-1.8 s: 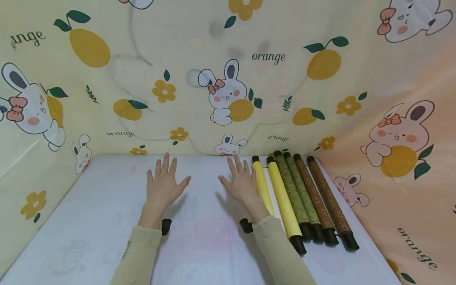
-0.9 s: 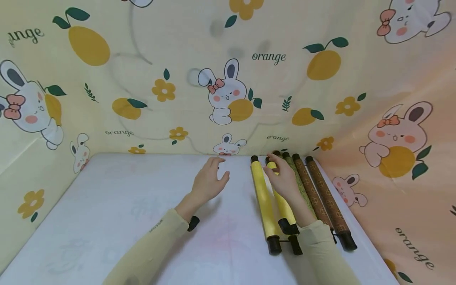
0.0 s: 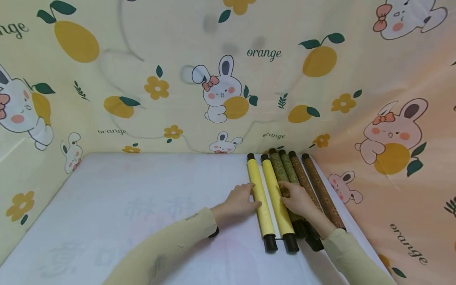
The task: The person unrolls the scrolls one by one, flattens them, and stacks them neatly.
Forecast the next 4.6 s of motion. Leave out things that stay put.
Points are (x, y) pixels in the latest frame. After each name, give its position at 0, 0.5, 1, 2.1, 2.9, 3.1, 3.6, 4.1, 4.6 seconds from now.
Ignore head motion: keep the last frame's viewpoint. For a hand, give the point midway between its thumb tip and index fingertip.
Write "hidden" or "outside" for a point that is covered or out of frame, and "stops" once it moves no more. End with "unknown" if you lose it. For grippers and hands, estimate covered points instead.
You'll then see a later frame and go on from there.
yellow scroll with black ends: (268, 198) (266, 197) (255, 198) (198, 208) (199, 208) stops
left hand: (261, 193) (264, 194) (253, 194) (197, 204) (197, 206) (197, 208) (193, 210) (181, 210) (172, 211)
right hand: (283, 190) (276, 192) (265, 193) (208, 203) (213, 202) (217, 201) (225, 203) (236, 201) (245, 202)

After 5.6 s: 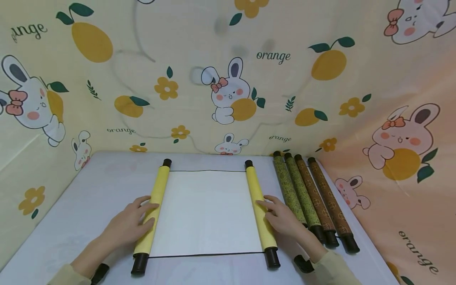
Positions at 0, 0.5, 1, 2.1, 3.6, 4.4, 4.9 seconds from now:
yellow scroll with black ends: (208, 209) (206, 209) (204, 209) (200, 207) (194, 193) stops
left hand: (161, 213) (149, 216) (141, 214) (128, 214) (123, 197) (125, 199) (147, 184)
right hand: (265, 205) (271, 211) (277, 207) (278, 210) (271, 197) (270, 198) (274, 189)

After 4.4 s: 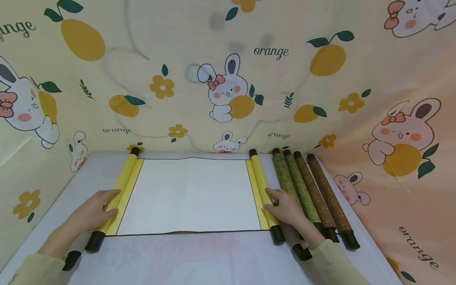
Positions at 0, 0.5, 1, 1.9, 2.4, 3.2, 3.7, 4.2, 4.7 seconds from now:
green patterned scroll with black ends: (296, 191) (296, 191) (296, 191) (296, 191) (294, 191) (292, 190) (290, 184) (274, 174) (231, 175)
left hand: (123, 200) (145, 185) (205, 164) (288, 180) (295, 189) (295, 190) (292, 186) (273, 177) (228, 176)
right hand: (269, 196) (273, 188) (300, 179) (311, 189) (306, 191) (302, 191) (301, 185) (285, 179) (243, 185)

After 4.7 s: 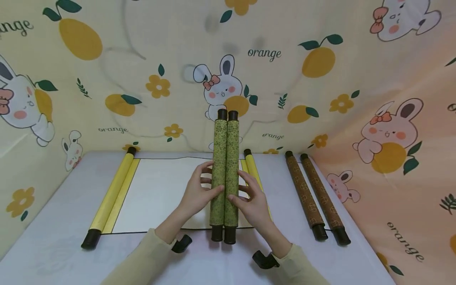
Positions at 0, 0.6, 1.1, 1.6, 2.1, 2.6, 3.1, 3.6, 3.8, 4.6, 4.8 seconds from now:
green patterned scroll with black ends: (226, 173) (199, 185) (202, 187) (204, 189) (205, 188) (205, 188) (204, 188) (204, 186) (204, 185) stops
left hand: (223, 173) (196, 186) (192, 182) (197, 184) (199, 186) (192, 184) (194, 184) (187, 180) (183, 180) (181, 178) (178, 177)
right hand: (237, 182) (211, 196) (219, 193) (218, 192) (220, 191) (229, 188) (226, 188) (232, 185) (237, 184) (240, 180) (242, 179)

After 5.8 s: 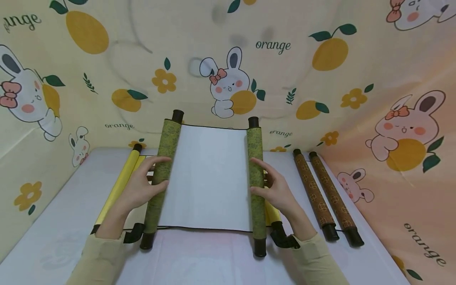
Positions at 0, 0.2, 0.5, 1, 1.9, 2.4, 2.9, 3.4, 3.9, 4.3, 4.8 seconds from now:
green patterned scroll with black ends: (209, 177) (208, 175) (207, 175) (206, 173) (202, 173) (202, 174) (202, 175) (201, 176) (202, 176) (204, 175) (190, 175)
left hand: (173, 170) (168, 169) (166, 168) (163, 168) (151, 160) (140, 158) (138, 159) (129, 156) (126, 154) (124, 151) (104, 147)
right hand: (255, 173) (258, 172) (260, 171) (259, 170) (266, 167) (274, 165) (274, 164) (282, 163) (283, 162) (290, 161) (285, 155)

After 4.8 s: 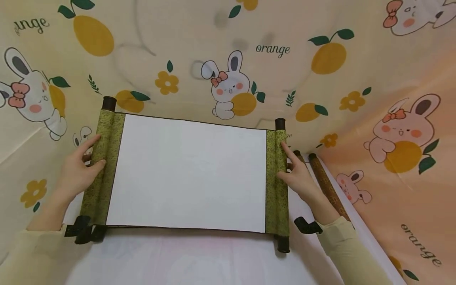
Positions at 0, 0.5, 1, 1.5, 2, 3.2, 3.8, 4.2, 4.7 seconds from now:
green patterned scroll with black ends: (191, 174) (181, 176) (182, 179) (182, 185) stops
left hand: (108, 147) (108, 151) (117, 159) (122, 164) (123, 169) (122, 175) (146, 167) (188, 157) (252, 158)
right hand: (284, 156) (264, 154) (257, 156) (254, 161) (254, 165) (253, 169) (250, 174) (266, 169) (312, 174)

